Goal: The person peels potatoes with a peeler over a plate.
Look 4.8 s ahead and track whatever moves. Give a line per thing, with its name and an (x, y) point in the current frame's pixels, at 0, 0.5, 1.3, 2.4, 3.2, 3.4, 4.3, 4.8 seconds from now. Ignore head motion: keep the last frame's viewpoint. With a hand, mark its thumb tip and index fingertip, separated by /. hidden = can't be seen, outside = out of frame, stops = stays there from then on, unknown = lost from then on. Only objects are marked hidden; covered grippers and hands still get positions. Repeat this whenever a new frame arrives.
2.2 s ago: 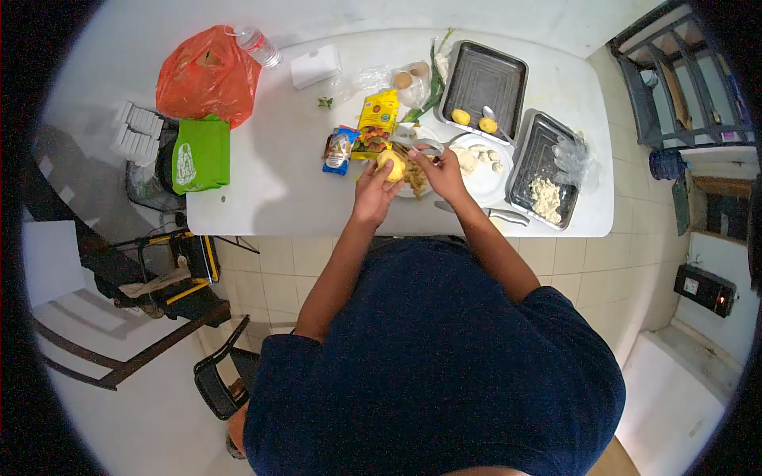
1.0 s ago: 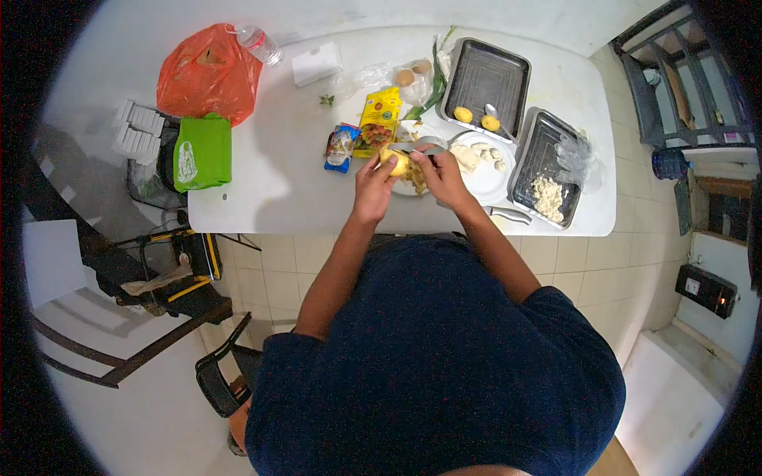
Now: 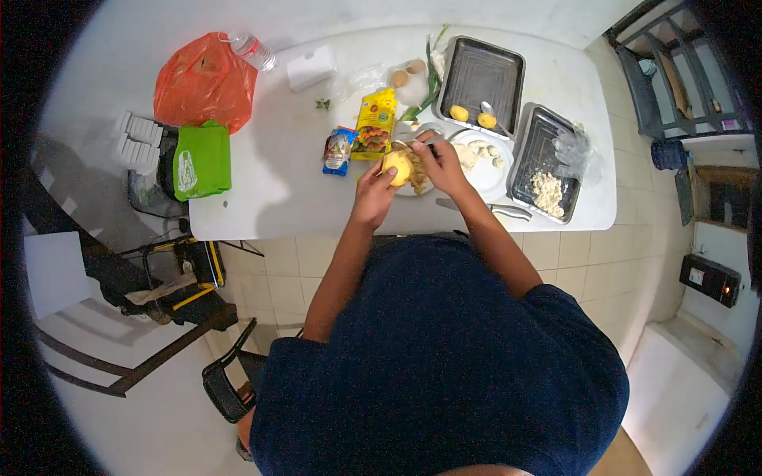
grey vegetable peeler: (419, 138) (422, 142) (433, 138) (414, 147) (417, 136) (426, 134) (422, 145) (406, 154)
peeled yellow potato: (396, 168) (389, 164) (379, 161) (396, 167) (399, 169) (391, 167) (384, 162) (390, 166)
left hand: (394, 169)/(398, 154) (397, 173)/(384, 152) (373, 163)/(376, 153) (389, 164)/(396, 159) (393, 168)/(400, 159) (382, 168)/(391, 158) (371, 165)/(383, 157) (379, 163)/(386, 158)
right hand: (416, 145)/(417, 148) (412, 149)/(411, 149) (422, 147)/(421, 150) (409, 158)/(410, 154) (413, 145)/(413, 151) (421, 144)/(421, 150) (411, 156)/(411, 153) (402, 164)/(403, 158)

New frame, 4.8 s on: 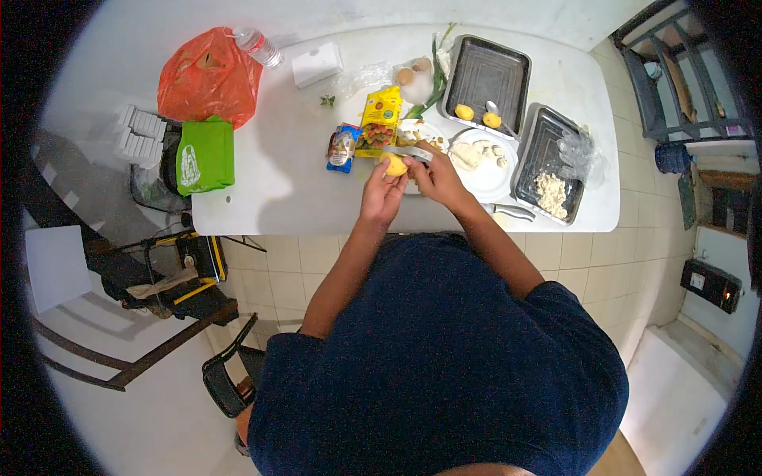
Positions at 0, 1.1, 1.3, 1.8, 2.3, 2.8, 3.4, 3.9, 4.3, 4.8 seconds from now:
grey vegetable peeler: (411, 152) (433, 142) (426, 146) (419, 144) (426, 143) (426, 138) (427, 135) (424, 140) (434, 138) (419, 148)
peeled yellow potato: (394, 164) (383, 150) (388, 155) (384, 156) (382, 154) (388, 156) (388, 160) (392, 163) stops
left hand: (383, 161)/(390, 156) (371, 154)/(384, 145) (373, 156)/(384, 148) (369, 159)/(382, 149) (370, 160)/(377, 148) (383, 162)/(379, 147) (384, 165)/(380, 151) (397, 169)/(384, 153) (404, 175)/(392, 156) (400, 177)/(384, 154)
right hand: (407, 162)/(408, 156) (420, 151)/(418, 153) (416, 156)/(416, 158) (411, 154)/(412, 151) (417, 151)/(418, 155) (420, 145)/(417, 145) (421, 141)/(419, 142) (419, 153)/(418, 145) (419, 151)/(432, 142) (409, 163)/(412, 157)

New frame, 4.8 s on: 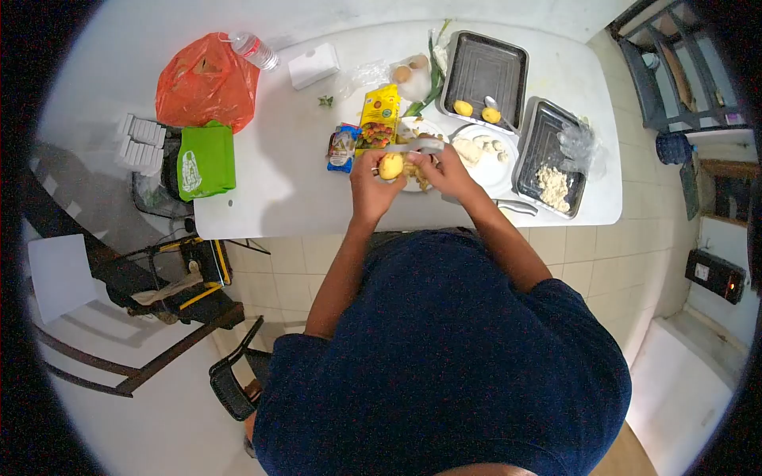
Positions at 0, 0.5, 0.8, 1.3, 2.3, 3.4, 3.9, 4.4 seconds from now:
grey vegetable peeler: (418, 145) (412, 157) (444, 129) (447, 135) (453, 128) (467, 104) (473, 119) (440, 128)
peeled yellow potato: (391, 165) (389, 167) (391, 168) (387, 167) (425, 141) hidden (480, 109) (480, 109)
brown-skinned potato: (401, 74) (401, 74) (401, 74) (401, 74) (401, 74) hidden (405, 68) (392, 108)
left hand: (400, 175)/(384, 153) (401, 174)/(384, 152) (400, 180)/(387, 159) (398, 174)/(385, 161) (428, 148)/(419, 127) (407, 78)/(406, 71) (407, 81)/(401, 64) (397, 115)/(392, 108)
right hand: (409, 161)/(411, 155) (412, 166)/(412, 154) (431, 143)/(435, 144) (424, 149)/(428, 145) (428, 132)/(438, 131) (470, 106)/(473, 93) (472, 121)/(475, 108) (434, 137)/(437, 127)

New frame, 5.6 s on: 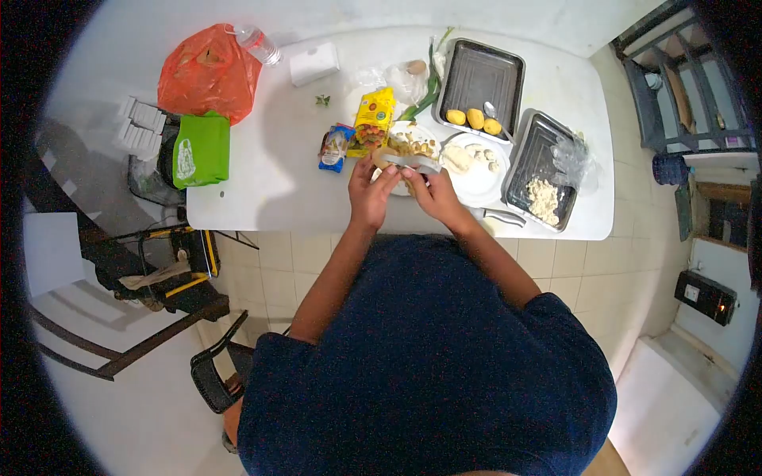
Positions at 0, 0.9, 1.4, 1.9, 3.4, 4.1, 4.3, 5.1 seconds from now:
grey vegetable peeler: (412, 161) (401, 167) (401, 156) (412, 148) (411, 146) (399, 148) (402, 146) (412, 147)
brown-skinned potato: (383, 158) (375, 165) (386, 169) (380, 165) (375, 159) (379, 163) (378, 161) (367, 155)
left hand: (391, 168)/(381, 153) (389, 172)/(378, 161) (398, 178)/(386, 165) (377, 170)/(374, 158) (374, 161)/(369, 152) (380, 163)/(376, 156) (375, 161)/(373, 154) (360, 156)/(363, 148)
right hand: (407, 173)/(406, 166) (399, 173)/(402, 171) (399, 163)/(400, 155) (404, 158)/(405, 161) (404, 155)/(404, 160) (395, 155)/(397, 161) (398, 155)/(398, 159) (402, 157)/(403, 160)

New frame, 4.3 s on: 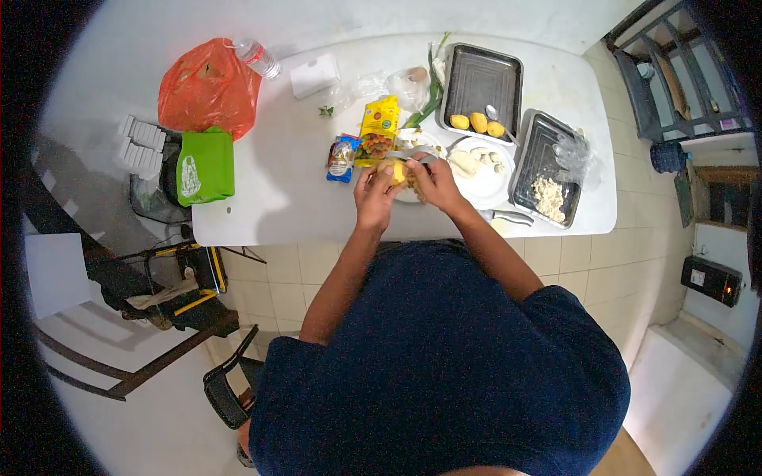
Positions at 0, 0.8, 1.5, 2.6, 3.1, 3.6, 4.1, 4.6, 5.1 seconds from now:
left hand: (388, 170)/(384, 163) (371, 166)/(373, 158) (384, 167)/(372, 164) (387, 169)/(384, 166) (387, 166)/(391, 158) (375, 163)/(379, 156) (391, 171)/(392, 165) (383, 170)/(376, 159) (398, 175)/(390, 164)

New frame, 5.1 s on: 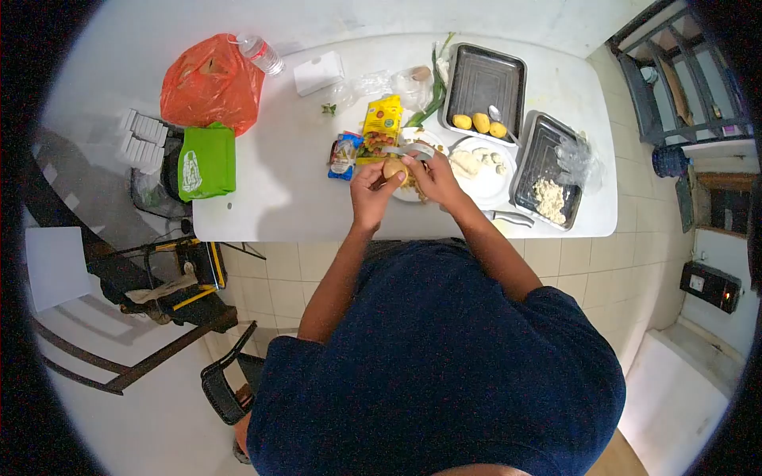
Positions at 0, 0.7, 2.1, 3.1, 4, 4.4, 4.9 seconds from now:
grey vegetable peeler: (411, 150) (432, 141) (409, 154) (425, 143) (410, 154) (411, 153) (414, 147)
left hand: (400, 174)/(392, 162) (380, 167)/(380, 160) (395, 174)/(380, 166) (398, 180)/(382, 166) (382, 166)/(378, 156) (386, 170)/(381, 162) (392, 176)/(385, 158)
right hand: (406, 160)/(407, 157) (420, 151)/(418, 156) (408, 163)/(409, 161) (419, 152)/(420, 157) (407, 163)/(407, 161) stops

